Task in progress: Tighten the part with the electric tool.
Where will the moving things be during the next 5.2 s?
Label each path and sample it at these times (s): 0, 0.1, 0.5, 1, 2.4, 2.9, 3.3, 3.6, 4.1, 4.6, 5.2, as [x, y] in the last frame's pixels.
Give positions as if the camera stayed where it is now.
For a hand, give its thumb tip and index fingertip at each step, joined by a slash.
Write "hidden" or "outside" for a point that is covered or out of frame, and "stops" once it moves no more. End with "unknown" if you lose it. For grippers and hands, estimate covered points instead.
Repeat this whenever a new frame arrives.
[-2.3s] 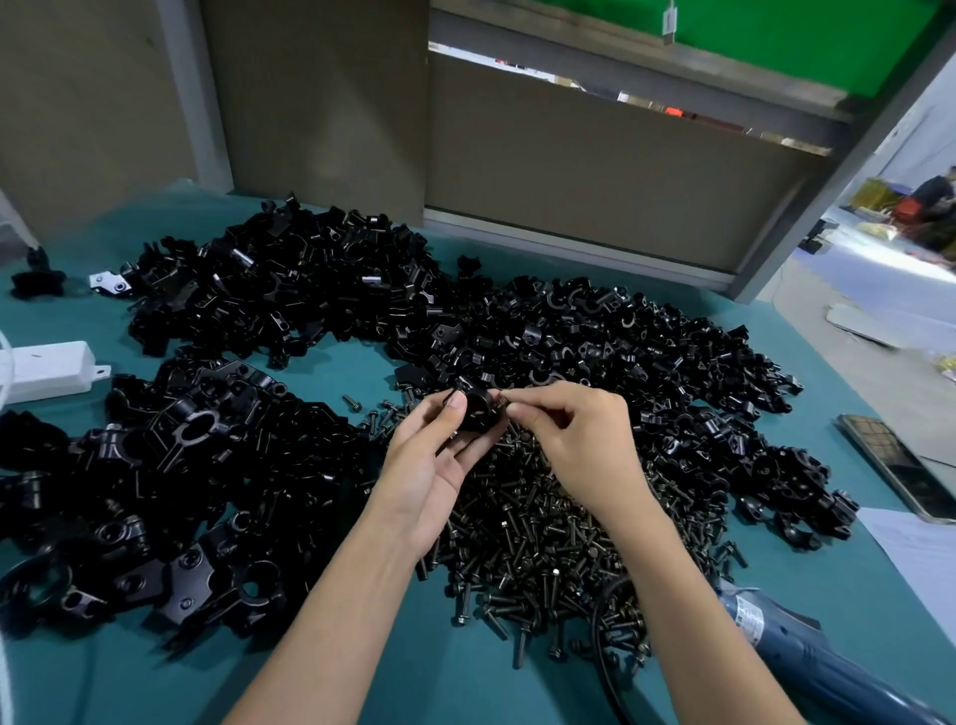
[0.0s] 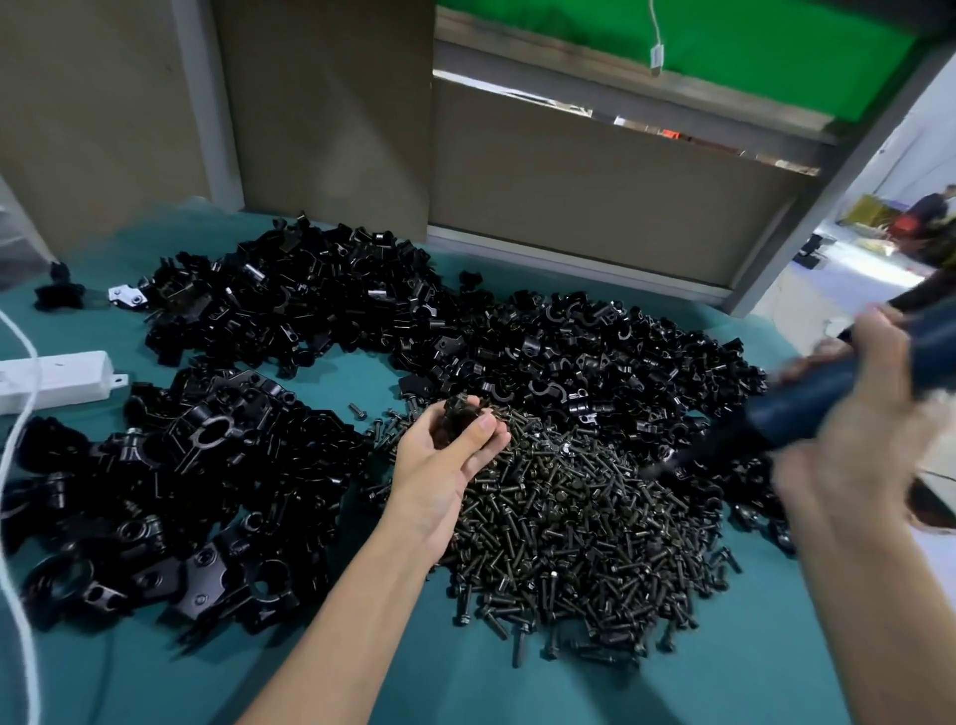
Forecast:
blue electric screwdriver: hidden [805, 326] [671, 241] [663, 244] [656, 259] [650, 257] [640, 253] [647, 238] [694, 224] [688, 232] [682, 234]
black metal clamp bracket: [459, 422] [457, 422] [467, 423] [477, 426] [479, 429] [478, 431] [475, 429] [491, 435] [483, 428] [487, 429] [492, 434]
left hand: [489, 420]/[481, 403] [490, 421]/[482, 404] [500, 432]/[490, 409] [531, 437]/[511, 410] [532, 440]/[513, 413] [532, 443]/[509, 420] [533, 438]/[502, 414] [528, 447]/[515, 421] [512, 453]/[500, 410] [515, 455]/[502, 415] [519, 461]/[509, 416]

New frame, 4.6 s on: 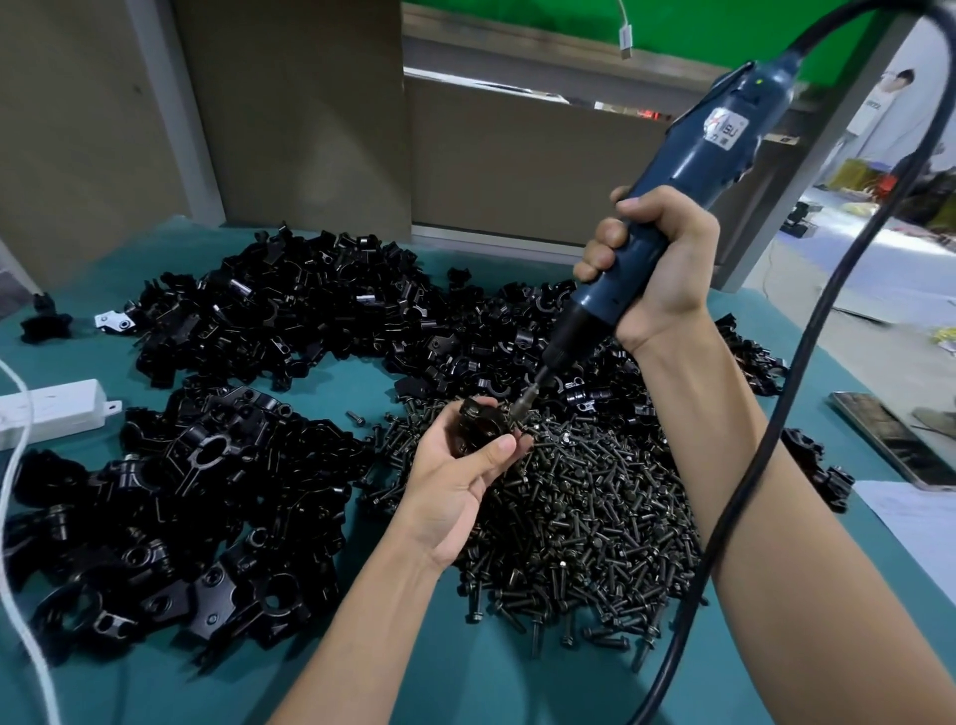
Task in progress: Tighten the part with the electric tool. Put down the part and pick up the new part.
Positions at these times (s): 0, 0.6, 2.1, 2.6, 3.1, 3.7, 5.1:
blue electric screwdriver: [665, 214] [659, 216] [644, 218] [640, 203] hidden hidden hidden
right hand: [615, 213]/[617, 209] [609, 221]/[620, 223] [596, 224]/[610, 226] [587, 213]/[583, 198] unknown

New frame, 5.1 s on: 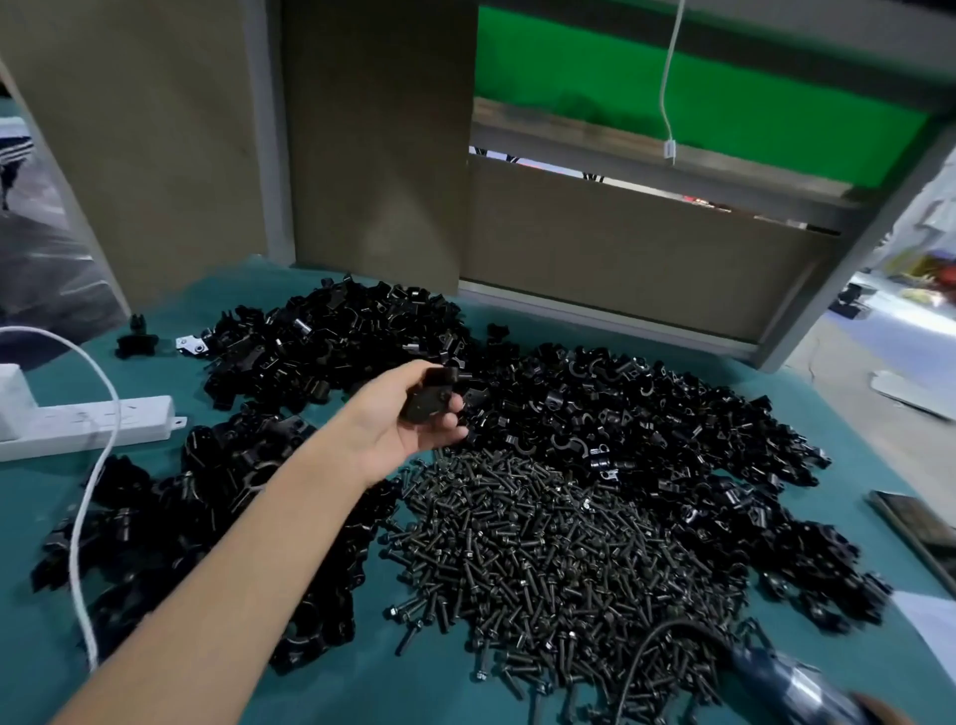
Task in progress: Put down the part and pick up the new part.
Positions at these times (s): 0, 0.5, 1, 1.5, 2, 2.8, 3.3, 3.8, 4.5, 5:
black metal clamp bracket: hidden hidden [483, 472] [495, 479] [495, 482] [495, 482] [499, 485] [491, 478] stops

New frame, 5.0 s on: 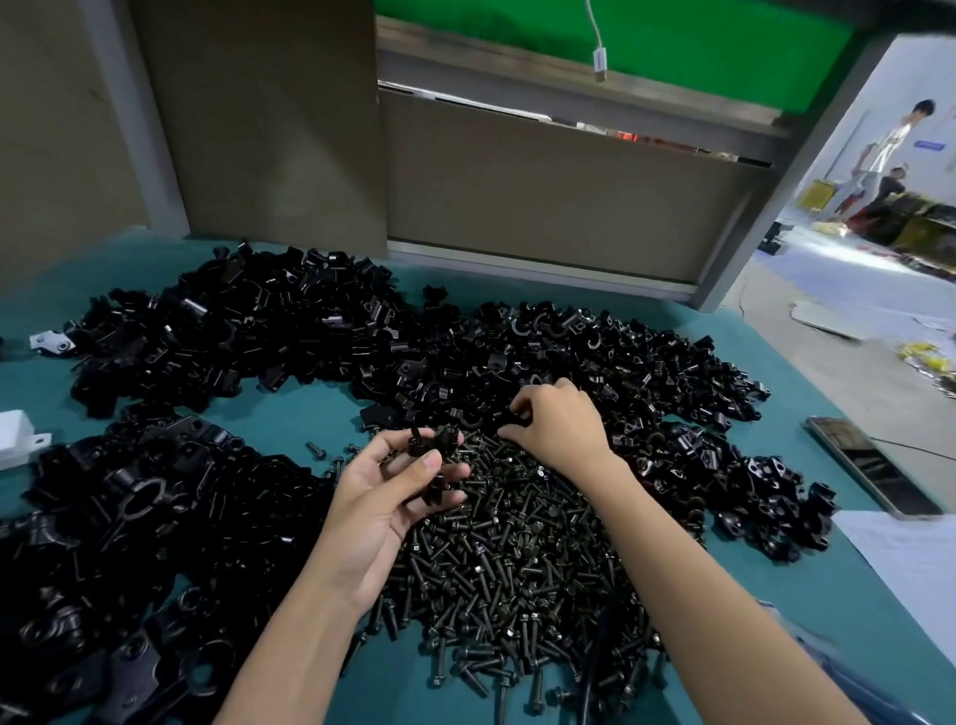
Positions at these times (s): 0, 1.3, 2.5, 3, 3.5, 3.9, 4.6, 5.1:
black curved clamp half: hidden [556, 383] [599, 366] [592, 368] [630, 376] [592, 403] [461, 438] [467, 446]
left hand: [435, 458]/[434, 434] [427, 451]/[427, 427] [425, 450]/[425, 427] [426, 451]/[426, 428] [426, 453]/[429, 429] [454, 464]/[451, 444] [442, 454]/[431, 435] [457, 466]/[444, 431]
right hand: [498, 427]/[512, 406] [565, 373]/[557, 369] [578, 362]/[570, 368] [560, 371]/[562, 367] [620, 361]/[618, 366] [547, 407]/[564, 407] [490, 446]/[472, 406] [460, 469]/[459, 456]

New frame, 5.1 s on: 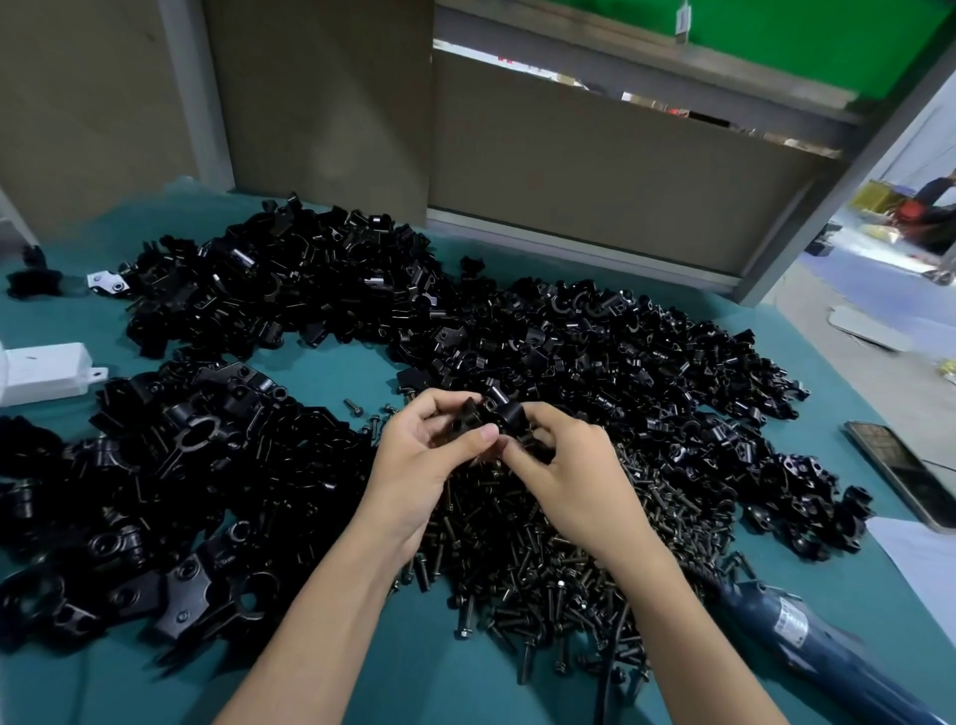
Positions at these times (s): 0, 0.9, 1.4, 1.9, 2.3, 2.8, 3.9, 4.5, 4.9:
black metal clamp bracket: [472, 423] [476, 413] [465, 416] [457, 412] [445, 406] [429, 400] [427, 398] [448, 407] [462, 411]
left hand: [498, 432]/[485, 397] [472, 415]/[477, 395] [457, 404]/[460, 401] [452, 400]/[454, 394] [438, 395]/[438, 388] [421, 386]/[423, 377] [418, 386]/[423, 379] [438, 392]/[443, 381] [453, 401]/[456, 392]
right hand: [498, 436]/[497, 424] [627, 397]/[618, 406] [788, 479]/[797, 441] [559, 424]/[527, 417] [503, 459]/[501, 424] [543, 433]/[501, 431] [477, 455]/[465, 443] [523, 401]/[516, 374] [521, 391]/[515, 369]

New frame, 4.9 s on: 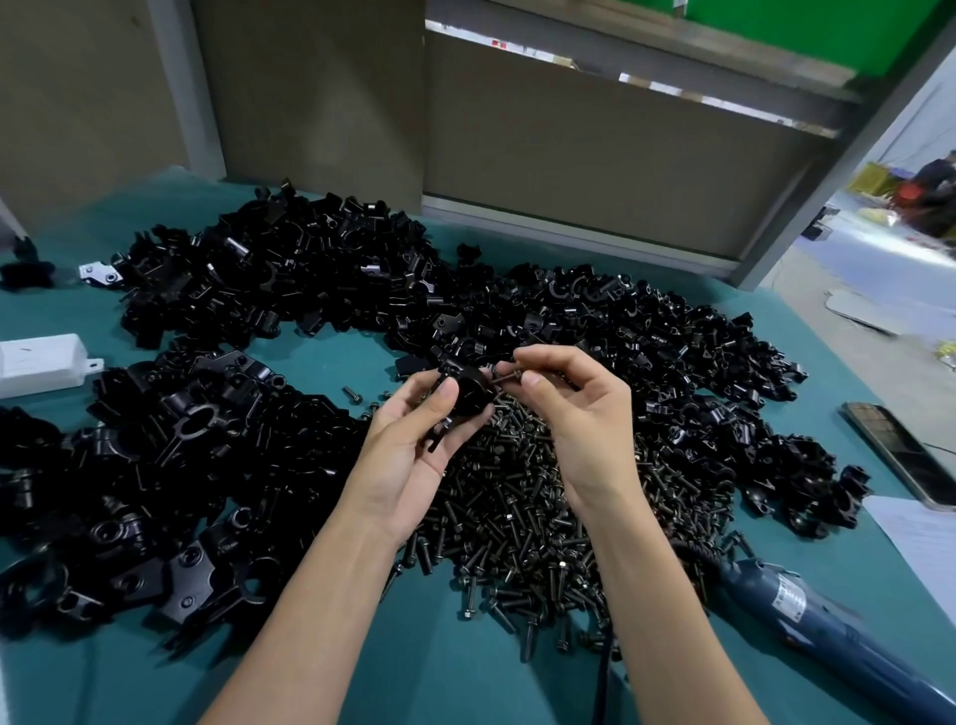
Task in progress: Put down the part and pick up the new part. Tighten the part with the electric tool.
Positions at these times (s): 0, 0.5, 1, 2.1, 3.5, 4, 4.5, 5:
blue electric screwdriver: [839, 643] [839, 643] [839, 643] [839, 643] [833, 635] [846, 473] [863, 276] [660, 184]
left hand: [454, 385]/[457, 377] [452, 383]/[452, 373] [447, 379]/[445, 373] [455, 387]/[458, 371] [474, 410]/[467, 383] [480, 409]/[470, 378] [492, 424]/[483, 387] [509, 429]/[482, 382]
right hand: [522, 375]/[515, 353] [515, 378]/[503, 359] [497, 447]/[500, 445] [480, 372]/[473, 363] [773, 667]/[791, 592] unknown

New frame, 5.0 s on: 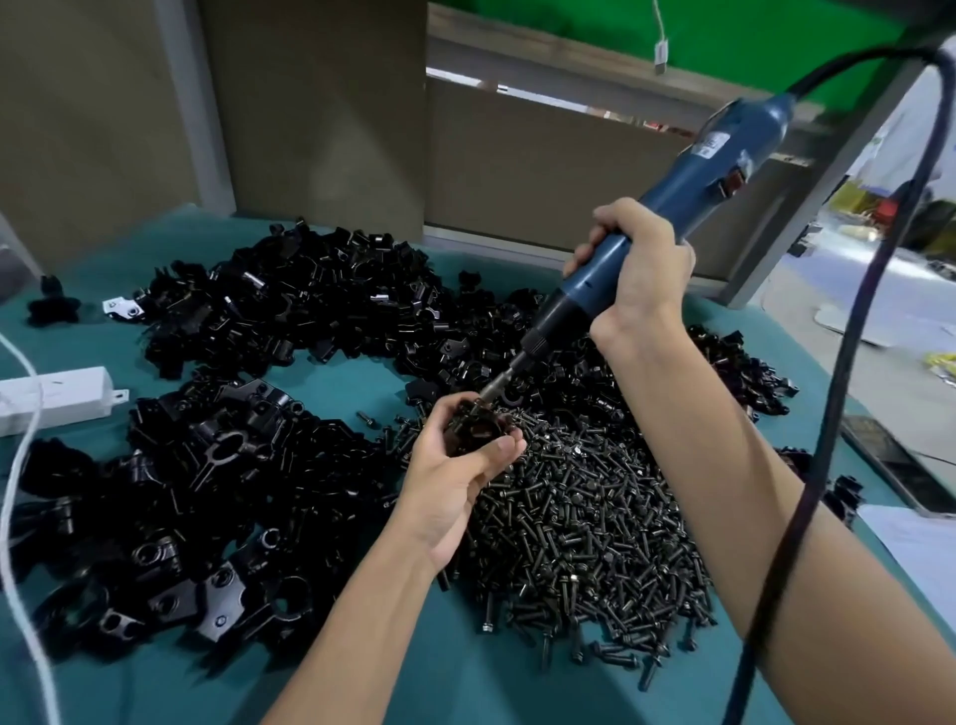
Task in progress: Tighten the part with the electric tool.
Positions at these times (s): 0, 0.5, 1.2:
blue electric screwdriver: [650, 224] [646, 225] [637, 239]
left hand: [518, 447]/[491, 403] [527, 458]/[502, 415] [540, 460]/[507, 427]
right hand: [583, 226]/[613, 222] [584, 223]/[604, 222] [579, 238]/[597, 240]

